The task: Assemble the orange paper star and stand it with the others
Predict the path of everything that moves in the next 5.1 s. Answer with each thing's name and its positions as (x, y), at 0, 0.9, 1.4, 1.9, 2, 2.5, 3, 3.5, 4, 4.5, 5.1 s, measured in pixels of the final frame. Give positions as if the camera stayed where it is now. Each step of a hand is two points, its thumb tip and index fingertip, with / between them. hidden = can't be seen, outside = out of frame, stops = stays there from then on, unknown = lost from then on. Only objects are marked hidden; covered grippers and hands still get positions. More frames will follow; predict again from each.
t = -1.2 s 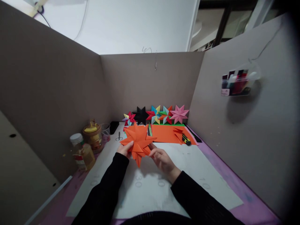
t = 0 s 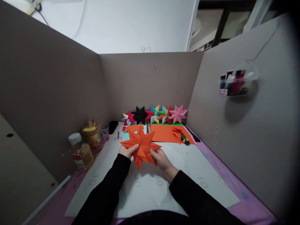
orange paper star: (141, 146) (140, 152) (141, 153) (141, 151) (141, 151) (157, 140) (198, 130) (194, 131) (151, 133) stops
folded orange paper module: (177, 134) (177, 134) (177, 134) (177, 134) (177, 134) (177, 134) (177, 128) (171, 129) (139, 141) (143, 150) (129, 147)
left hand: (138, 145)/(136, 141) (139, 150)/(138, 144) (140, 149)/(138, 144) (140, 147)/(136, 143) (140, 147)/(137, 143) (132, 133)/(132, 134) (175, 132)/(174, 128) (165, 128)/(163, 128) (137, 143)/(134, 141) (144, 153)/(141, 141) (129, 141)/(127, 141)
right hand: (151, 149)/(145, 146) (151, 157)/(141, 152) (150, 157)/(141, 152) (151, 156)/(141, 150) (151, 157)/(141, 150) (167, 145)/(158, 141) (206, 135)/(198, 129) (204, 136)/(196, 131) (159, 136)/(153, 131) (163, 138)/(154, 134) (162, 139)/(155, 135)

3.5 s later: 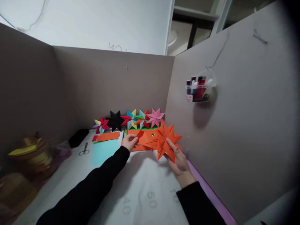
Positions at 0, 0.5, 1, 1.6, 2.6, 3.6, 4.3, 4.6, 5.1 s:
orange paper star: (165, 140) (118, 148) (116, 151) (118, 151) (112, 157) (108, 161) (103, 165) (102, 166) (104, 164)
folded orange paper module: (143, 139) (100, 160) (104, 173) (87, 170) (91, 173) (95, 172) (92, 173) stops
left hand: (138, 138)/(136, 138) (100, 163)/(98, 159) (106, 176)/(107, 158) (90, 160)/(90, 159) (92, 165)/(92, 161) (93, 163)/(92, 162) (92, 161)/(89, 165) (92, 161)/(89, 165) (95, 164)/(89, 165)
right hand: (175, 146)/(168, 139) (126, 151)/(121, 145) (131, 154)/(121, 149) (129, 156)/(122, 149) (112, 173)/(111, 158) (110, 179)/(107, 163) (113, 175)/(105, 164) stops

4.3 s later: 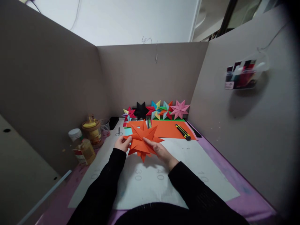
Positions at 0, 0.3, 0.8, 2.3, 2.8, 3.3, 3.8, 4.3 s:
orange paper star: (144, 138) (144, 138) (143, 139) (142, 141) (141, 141) (140, 143) (141, 141) (142, 140)
right hand: (155, 145)/(144, 139) (157, 144)/(144, 139) (156, 145)/(143, 140) (148, 150)/(142, 142) (148, 151)/(141, 143) (149, 151)/(141, 144) (148, 150)/(141, 143) (147, 150)/(142, 142)

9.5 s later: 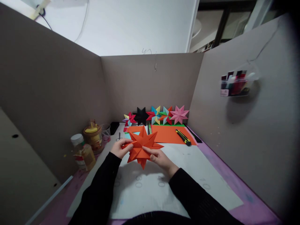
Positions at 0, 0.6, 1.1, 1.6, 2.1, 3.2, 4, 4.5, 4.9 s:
orange paper star: (142, 146) (143, 146) (142, 147) (142, 148) (143, 145) (142, 146) (146, 144) (143, 146) (135, 140)
left hand: (132, 145)/(132, 142) (129, 142)/(129, 145) (130, 142)/(130, 146) (134, 144)/(130, 146) (132, 141)/(126, 136) (137, 145)/(136, 143) (134, 145)/(133, 139) (140, 147)/(140, 144) (132, 142)/(132, 139)
right hand: (150, 156)/(142, 147) (150, 157)/(143, 146) (150, 158)/(142, 147) (149, 159)/(142, 149) (150, 156)/(143, 147) (155, 150)/(143, 148) (159, 145)/(147, 144) (159, 146)/(145, 145) (162, 143)/(156, 138)

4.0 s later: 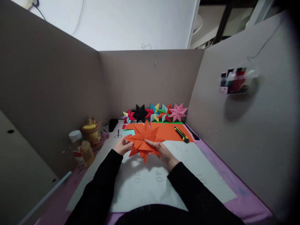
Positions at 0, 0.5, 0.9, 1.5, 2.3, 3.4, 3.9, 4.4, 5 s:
orange paper star: (145, 141) (142, 142) (134, 137) (141, 146) (135, 143) (145, 147) (142, 144) (142, 143) (144, 147)
left hand: (133, 142)/(132, 136) (138, 144)/(139, 141) (130, 139)/(131, 135) (138, 146)/(139, 139) (132, 143)/(134, 138) (133, 146)/(136, 139) (137, 147)/(139, 145) (138, 146)/(140, 142) (141, 152)/(145, 149)
right hand: (157, 142)/(145, 141) (158, 142)/(144, 142) (161, 140)/(155, 134) (149, 150)/(143, 144) (150, 152)/(147, 151) (158, 150)/(147, 149) (149, 146)/(143, 146) (152, 143)/(150, 136) (152, 144)/(152, 139)

